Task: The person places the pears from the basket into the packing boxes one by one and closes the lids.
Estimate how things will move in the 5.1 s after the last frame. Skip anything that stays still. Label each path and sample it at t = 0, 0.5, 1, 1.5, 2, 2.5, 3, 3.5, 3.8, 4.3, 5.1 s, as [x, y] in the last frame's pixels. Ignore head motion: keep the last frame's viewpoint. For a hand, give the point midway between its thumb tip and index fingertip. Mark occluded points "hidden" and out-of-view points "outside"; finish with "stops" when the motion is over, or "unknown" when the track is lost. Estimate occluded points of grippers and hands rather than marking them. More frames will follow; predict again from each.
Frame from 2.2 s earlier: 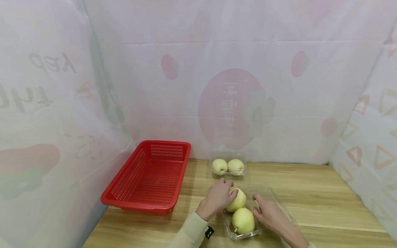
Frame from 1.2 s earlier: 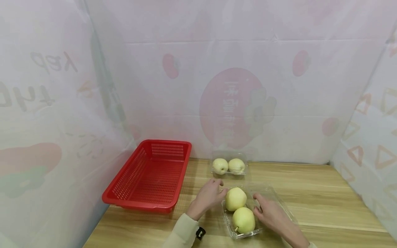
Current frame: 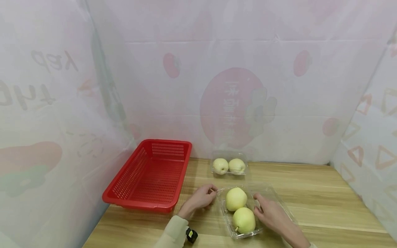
right hand: [248, 203] [248, 200] [257, 198] [268, 194] [276, 192] [279, 194] [280, 192] [281, 188] [280, 185] [279, 183] [275, 181]

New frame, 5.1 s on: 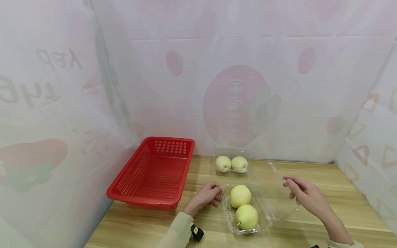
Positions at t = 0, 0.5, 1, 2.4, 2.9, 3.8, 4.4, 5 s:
clear plastic clamshell box: [256, 204] [255, 203] [252, 203] [247, 205] [246, 206] stops
right hand: [279, 179] [278, 179] [272, 180] [257, 190] [255, 192] [251, 194] stops

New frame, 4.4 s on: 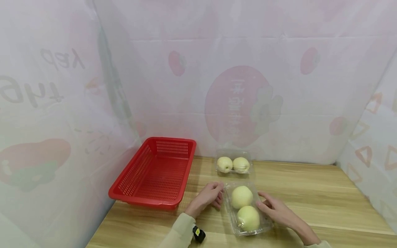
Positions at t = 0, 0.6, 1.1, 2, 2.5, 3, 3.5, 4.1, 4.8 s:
clear plastic clamshell box: [246, 208] [246, 208] [246, 209] [246, 208] [245, 208] [245, 207] [243, 204] [241, 201] hidden
left hand: [219, 188] [219, 191] [219, 191] [219, 189] [220, 194] [221, 196] [220, 197] [220, 203] unknown
right hand: [251, 196] [251, 197] [251, 197] [250, 198] [250, 194] [250, 193] [249, 191] [249, 188] unknown

